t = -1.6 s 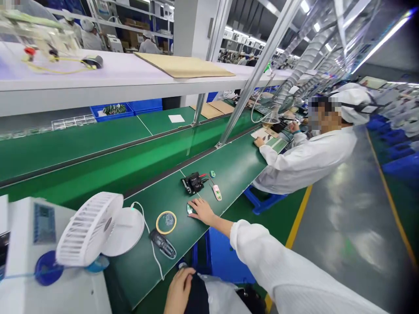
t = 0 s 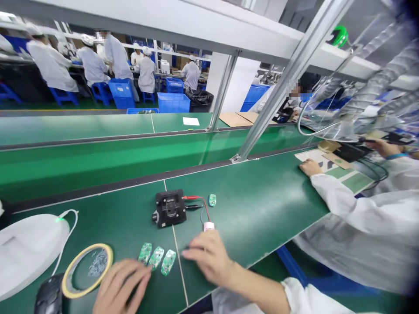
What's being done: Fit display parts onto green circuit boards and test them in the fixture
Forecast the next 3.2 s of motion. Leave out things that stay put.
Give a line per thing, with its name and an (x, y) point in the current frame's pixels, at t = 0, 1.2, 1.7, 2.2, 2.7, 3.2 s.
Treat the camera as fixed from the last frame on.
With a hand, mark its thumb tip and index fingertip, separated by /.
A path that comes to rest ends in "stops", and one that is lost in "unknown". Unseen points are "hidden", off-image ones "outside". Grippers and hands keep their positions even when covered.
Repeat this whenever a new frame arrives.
blue display module with circuit board: (212, 200) (179, 198) (178, 198) (178, 197) (177, 197) hidden
right hand: (197, 246)/(183, 237) (177, 205)/(174, 195) (175, 204)/(175, 183) stops

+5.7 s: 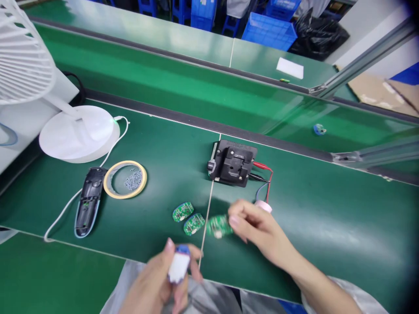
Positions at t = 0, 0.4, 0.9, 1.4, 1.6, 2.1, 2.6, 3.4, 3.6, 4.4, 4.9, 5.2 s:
blue display part with white backing: (179, 264) (188, 230) (200, 223) (199, 219) (200, 218) (195, 218) (197, 220) (195, 219) (196, 219) (187, 212) (194, 211) (199, 214)
green circuit board: (220, 226) (216, 205) (216, 205) (216, 205) (216, 205) (216, 205) (216, 205) hidden hidden (212, 203) (229, 181) (213, 200)
left hand: (179, 246)/(200, 259) (194, 231)/(198, 232) (200, 226)/(206, 217) (198, 224)/(202, 210) (199, 223)/(202, 209) (197, 220)/(198, 212) (208, 216)/(206, 223) (203, 218)/(201, 220) (202, 219)/(202, 219) (197, 221)/(189, 203) (191, 210)/(196, 192) (193, 211)/(197, 195)
right hand: (229, 216)/(234, 230) (206, 213)/(224, 222) (200, 224)/(214, 226) (202, 223)/(207, 218) (204, 225)/(208, 218) (205, 216)/(206, 216) (220, 216)/(215, 213) (205, 217)/(207, 213) (205, 216)/(203, 207) (217, 209)/(217, 202) (231, 188)/(233, 175) (228, 204)/(223, 204)

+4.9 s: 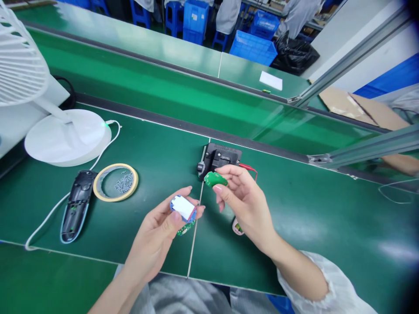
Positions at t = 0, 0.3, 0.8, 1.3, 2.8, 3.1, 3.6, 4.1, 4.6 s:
blue display part with white backing: (183, 208) (188, 211) (180, 215) (178, 217) (196, 214) (207, 203) (228, 172) (228, 165) (225, 165)
green circuit board: (215, 180) (200, 196) (184, 207) (182, 216) (193, 211) (205, 199) (228, 168) hidden hidden
left hand: (181, 207)/(186, 192) (182, 208)/(187, 194) (177, 209)/(183, 195) (183, 225)/(184, 209) (195, 212)/(192, 199) (203, 218)/(201, 204) (210, 186)/(208, 164) (217, 155)/(211, 138) (220, 161)/(212, 141)
right hand: (216, 185)/(219, 174) (213, 200)/(209, 199) (208, 226)/(190, 218) (199, 237)/(184, 231) (196, 226)/(188, 209) (205, 209)/(209, 202) (227, 167)/(228, 164) (216, 175)/(225, 151) (215, 173)/(231, 141)

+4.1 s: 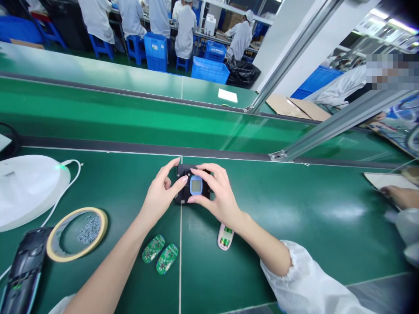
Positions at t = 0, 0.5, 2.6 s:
blue display part with white backing: (196, 185) (196, 184) (180, 229)
left hand: (186, 176)/(179, 160) (190, 181)/(181, 161) (123, 261)/(130, 233)
right hand: (186, 197)/(190, 171) (187, 194)/(194, 162) (173, 248)/(174, 226)

